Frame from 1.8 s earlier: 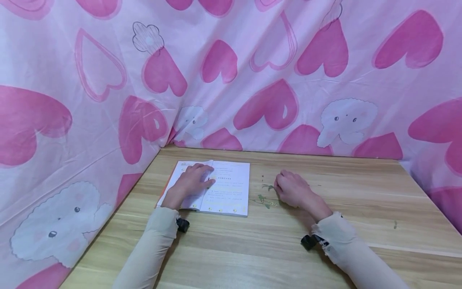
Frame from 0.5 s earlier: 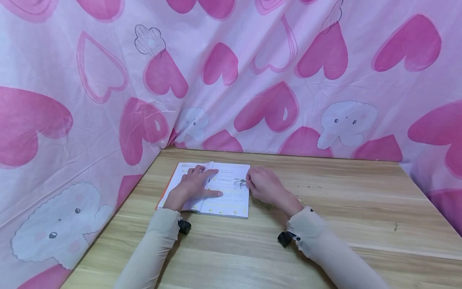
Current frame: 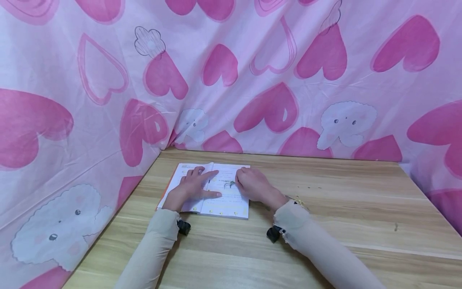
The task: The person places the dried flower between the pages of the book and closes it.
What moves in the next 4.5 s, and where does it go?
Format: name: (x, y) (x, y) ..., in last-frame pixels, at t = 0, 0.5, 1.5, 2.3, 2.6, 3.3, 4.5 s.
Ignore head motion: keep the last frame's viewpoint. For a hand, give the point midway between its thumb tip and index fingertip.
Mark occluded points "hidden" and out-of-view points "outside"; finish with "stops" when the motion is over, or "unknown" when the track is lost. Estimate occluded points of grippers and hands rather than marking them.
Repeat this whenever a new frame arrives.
left hand: (219, 183) (219, 183) (219, 181) (219, 180) (223, 179) (245, 198) (246, 197)
right hand: (237, 183) (232, 182) (246, 175) stops

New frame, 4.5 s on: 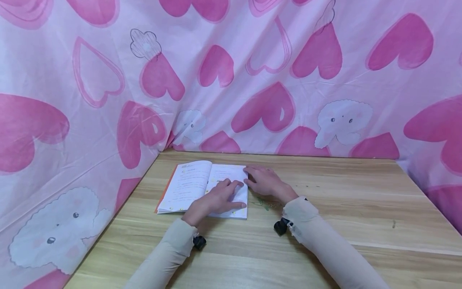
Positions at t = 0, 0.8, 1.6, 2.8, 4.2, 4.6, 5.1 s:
left hand: (244, 197) (246, 190) (235, 180) (191, 174) (201, 176) (205, 177) (205, 178)

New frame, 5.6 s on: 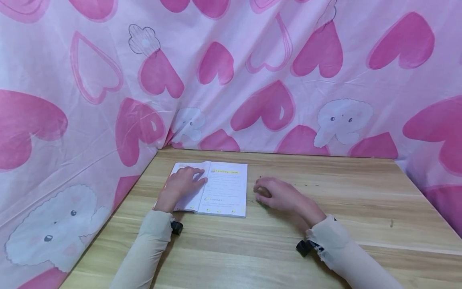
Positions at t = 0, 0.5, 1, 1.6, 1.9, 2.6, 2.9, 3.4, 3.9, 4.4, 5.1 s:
leafy green dried sprig: hidden hidden hidden (249, 193) (239, 191) (221, 187) (219, 189) (225, 187) stops
left hand: (204, 177) (204, 177) (204, 177) (206, 179) (207, 180) (207, 180) (206, 180) (207, 180) (207, 180) (216, 177) (214, 173)
right hand: (256, 196) (259, 206) (260, 203) (252, 193) (244, 190) (227, 183) (226, 185) (235, 180) (243, 179) (245, 176) (246, 173)

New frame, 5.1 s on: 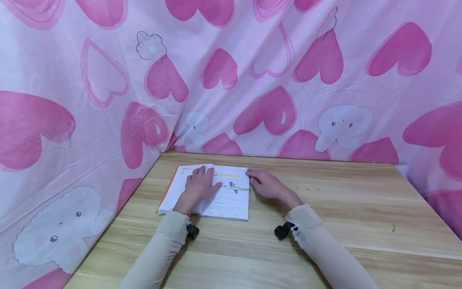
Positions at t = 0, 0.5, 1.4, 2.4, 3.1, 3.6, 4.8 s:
left hand: (217, 176) (216, 174) (222, 176) (244, 200) (246, 191) (233, 177) (198, 175)

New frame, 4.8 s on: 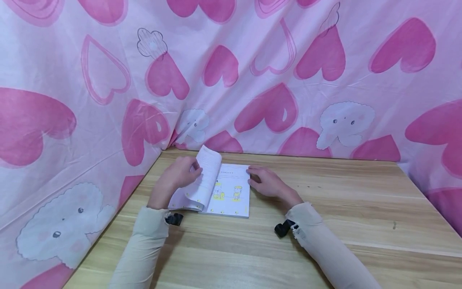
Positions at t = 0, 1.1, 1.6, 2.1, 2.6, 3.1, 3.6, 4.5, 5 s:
left hand: (199, 172) (191, 181) (208, 175) (214, 177) stops
right hand: (248, 176) (247, 177) (247, 177) (248, 174) (261, 170) (283, 189) (288, 198) (288, 195) (291, 198)

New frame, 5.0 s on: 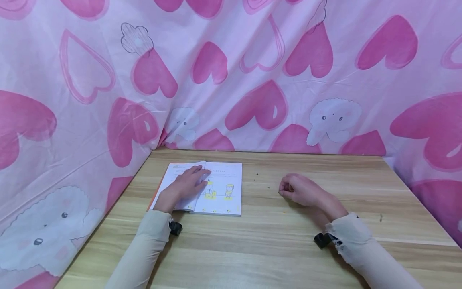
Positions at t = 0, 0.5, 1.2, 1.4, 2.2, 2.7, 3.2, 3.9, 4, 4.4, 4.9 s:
yellow dried flower sprig: hidden hidden (275, 189) (270, 189) (243, 183) (228, 186) stops
right hand: (282, 195) (282, 192) (275, 186) (269, 185) (243, 180) (226, 179) (226, 179) (231, 178) (235, 175) (239, 171) (239, 173)

